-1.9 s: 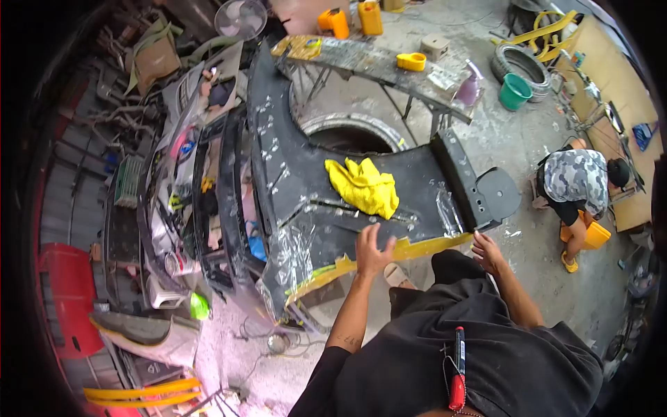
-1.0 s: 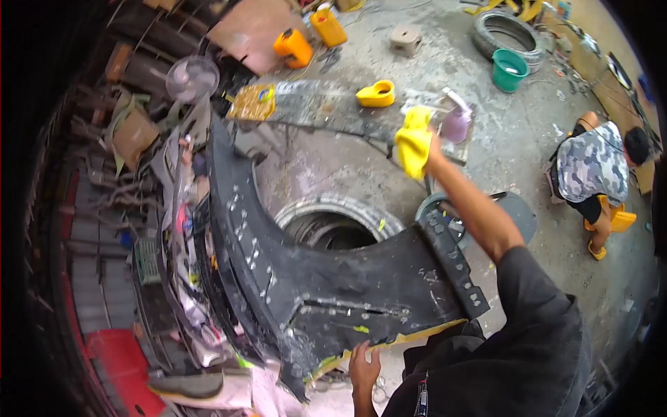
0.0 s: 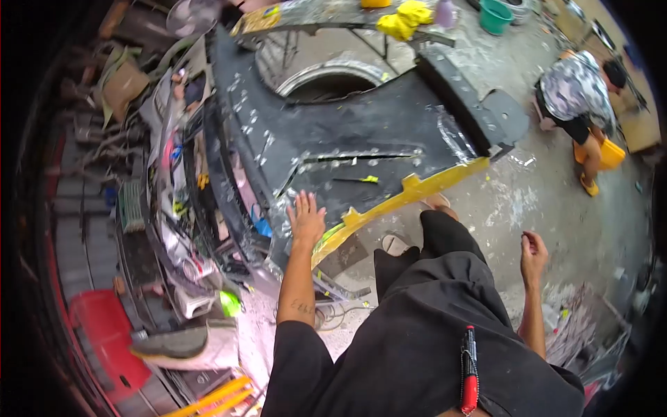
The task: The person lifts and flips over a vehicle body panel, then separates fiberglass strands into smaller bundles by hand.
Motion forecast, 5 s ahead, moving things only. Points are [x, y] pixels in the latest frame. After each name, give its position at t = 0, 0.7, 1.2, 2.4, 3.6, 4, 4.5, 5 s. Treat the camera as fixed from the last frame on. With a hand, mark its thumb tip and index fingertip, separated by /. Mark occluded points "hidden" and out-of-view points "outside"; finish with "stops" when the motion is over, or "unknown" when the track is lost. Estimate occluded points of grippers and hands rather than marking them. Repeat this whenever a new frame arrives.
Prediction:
black carbon fender panel with yellow edge: [349, 141] [350, 137] [352, 140] [317, 120] [348, 132] [320, 148] [361, 150] [362, 156]
thin black tool with lime tape: [363, 180] [363, 180] [363, 180] [363, 180] [363, 180] [363, 180] [363, 180] [266, 203]
left hand: [324, 209]/[308, 195] [396, 209]/[391, 196] [391, 216]/[375, 196] [268, 183]/[267, 184] [273, 162]/[275, 164] [272, 179]/[272, 181] [311, 215]/[308, 202] [274, 203]/[268, 204]
right hand: [526, 238]/[525, 234] [461, 173]/[454, 170] [492, 168]/[496, 165] [484, 76]/[503, 62] unknown

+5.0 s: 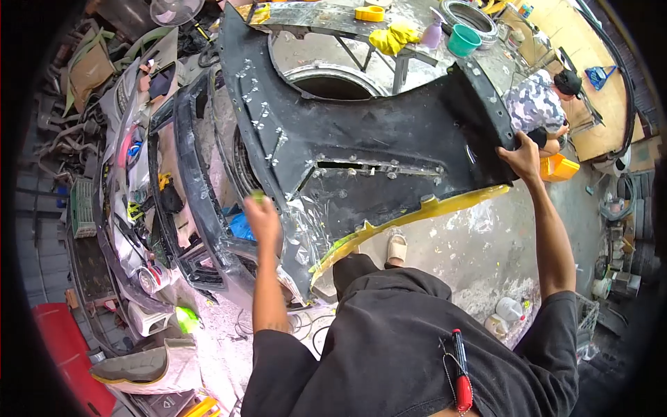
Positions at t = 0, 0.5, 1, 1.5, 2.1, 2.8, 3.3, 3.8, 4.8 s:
black carbon fender panel with yellow edge: [370, 151] [381, 135] [392, 119] [422, 78] outside outside outside [322, 64] [336, 200]
thin black tool with lime tape: [256, 198] [258, 182] [255, 181] [274, 154] [344, 85] [370, 89] [353, 107] [314, 150] [252, 102]
left hand: [268, 198]/[259, 199] [273, 177]/[264, 180] [271, 178]/[257, 181] [292, 151]/[287, 153] [353, 78]/[352, 82] [371, 76]/[370, 81] [364, 86]/[359, 95] [327, 148]/[311, 134] [242, 108]/[244, 96]
right hand: [502, 147]/[515, 136] [522, 128]/[537, 116] [537, 105]/[549, 87] unknown

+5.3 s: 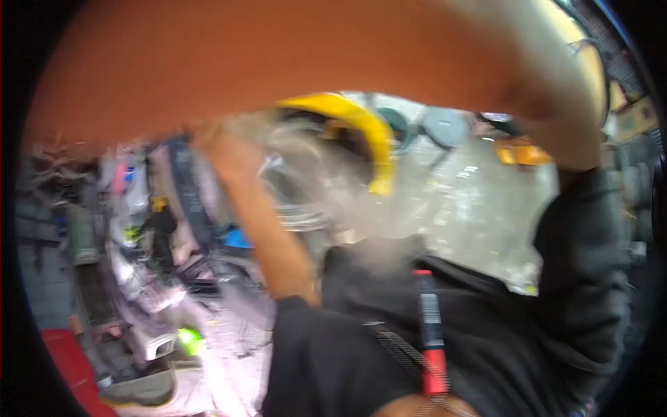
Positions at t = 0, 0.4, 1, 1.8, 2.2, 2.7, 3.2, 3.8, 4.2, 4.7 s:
black carbon fender panel with yellow edge: [339, 120] [243, 96] [253, 122] [250, 133] [271, 132] [284, 143] [279, 160] [303, 148] [303, 146] [302, 143]
thin black tool with lime tape: [201, 136] [190, 151] hidden hidden hidden hidden hidden hidden hidden [326, 258]
left hand: [214, 94]/[220, 86] [190, 136]/[205, 131] [177, 192]/[193, 191] [189, 222]/[197, 228] [225, 234]/[232, 241] [255, 245]/[265, 255] [261, 247]/[266, 245] [290, 239]/[296, 243] [291, 239]/[297, 242] [300, 256]/[305, 244]
right hand: [229, 51]/[180, 40] [413, 132]/[415, 133] [375, 165]/[366, 171] [384, 162]/[378, 162] [398, 151]/[393, 151] [394, 152]/[396, 149] [401, 150]/[398, 146] [412, 137]/[409, 134] [412, 138]/[407, 135] [383, 113]/[383, 111]

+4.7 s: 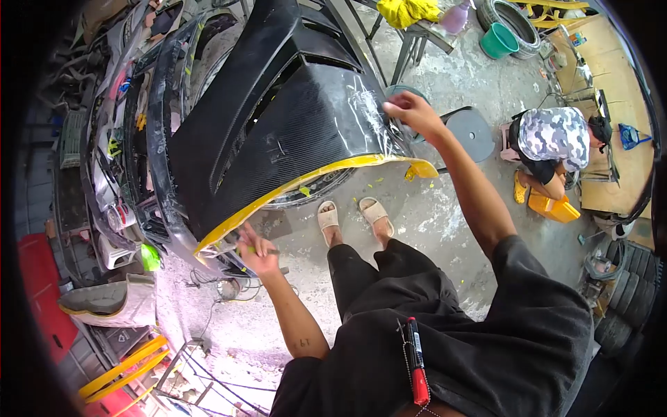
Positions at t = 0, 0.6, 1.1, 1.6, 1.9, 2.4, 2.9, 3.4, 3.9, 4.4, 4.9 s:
black carbon fender panel with yellow edge: [281, 104] [286, 100] [264, 126] [242, 138] [242, 138] [240, 134] [239, 143] [229, 146] [219, 144] [219, 133] [260, 118]
thin black tool with lime tape: [261, 251] [302, 309] [291, 308] [204, 285] [165, 246] [167, 220] [186, 217] [186, 216] [190, 213] [174, 213] [263, 251]
left hand: [235, 240]/[243, 231] [282, 294]/[291, 291] [263, 291]/[270, 285] [209, 284]/[216, 272] [160, 236]/[176, 227] [176, 212]/[182, 215] [194, 222]/[195, 216] [189, 215]/[195, 214] [202, 225]/[189, 207] [178, 209]/[181, 212] [275, 254]/[279, 241]
right hand: [385, 108]/[390, 103] [375, 132]/[363, 118] [368, 130]/[358, 107] [354, 246]/[347, 243] [334, 215]/[331, 210] [191, 202]/[190, 191] [187, 192]/[186, 187] [178, 198]/[169, 184] [198, 234]/[194, 229] [190, 207]/[186, 192] [272, 252]/[267, 237]

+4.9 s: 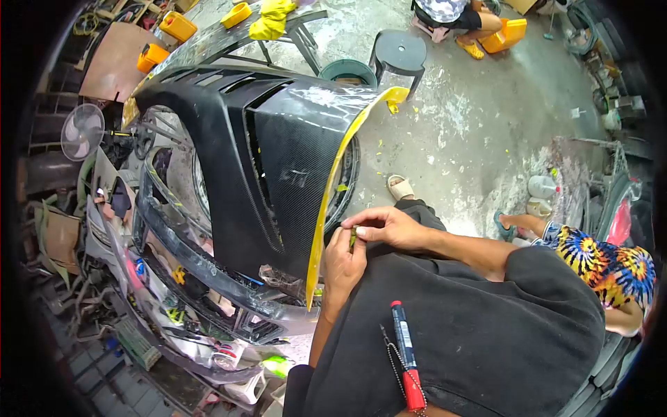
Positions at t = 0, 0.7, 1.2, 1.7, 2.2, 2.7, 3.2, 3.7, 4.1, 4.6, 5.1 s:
black carbon fender panel with yellow edge: [266, 156] [265, 146] [255, 148] [261, 131] [266, 119] [256, 133] stops
thin black tool with lime tape: [352, 239] [504, 221] [496, 207] [501, 220] [503, 223] [506, 226] hidden hidden hidden hidden [523, 68]
left hand: [362, 232]/[356, 224] [323, 216]/[318, 213] [327, 217]/[319, 212] [343, 163]/[330, 158] [361, 134]/[356, 122] [350, 250]/[348, 252] [360, 224]/[358, 232] [361, 229]/[359, 235] [373, 214]/[370, 217] [405, 132]/[402, 149] [512, 72]/[508, 58]
right hand: [359, 230]/[346, 226] [505, 202]/[506, 207] [491, 195]/[491, 197] [497, 207]/[498, 208] [500, 216]/[496, 220] [501, 227]/[500, 225] [505, 268]/[503, 264] [495, 271]/[496, 267] [498, 259]/[497, 264] [496, 259]/[495, 262] [531, 65]/[515, 65]

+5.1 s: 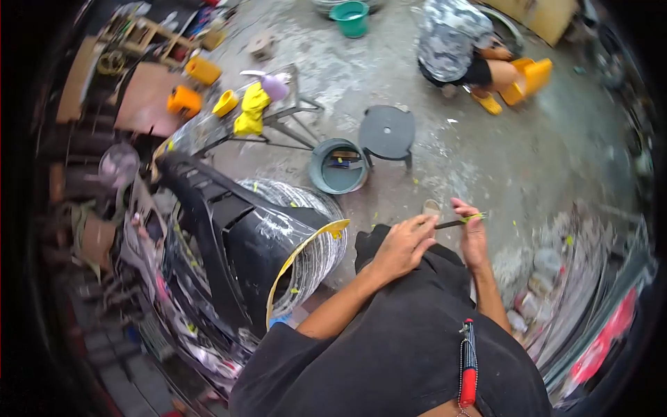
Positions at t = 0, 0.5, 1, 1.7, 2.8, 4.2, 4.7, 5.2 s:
thin black tool with lime tape: [464, 220] [364, 139] hidden hidden hidden hidden hidden hidden
white tuft of fiberglass strands: hidden hidden [276, 106] [276, 106] [273, 99] [448, 242] [480, 308] [491, 310]
left hand: [430, 239]/[433, 217] [350, 155]/[349, 153] [244, 102]/[242, 104] [272, 109]/[270, 98] [271, 102]/[268, 104] [443, 256]/[438, 246] [471, 322]/[462, 305] [473, 319]/[480, 308]
right hand: [476, 217]/[457, 212] [384, 145]/[381, 139] [519, 279]/[518, 288] [494, 241]/[490, 247] [419, 116]/[423, 112] [454, 242]/[440, 239] [486, 300]/[482, 300] [497, 310]/[499, 310]

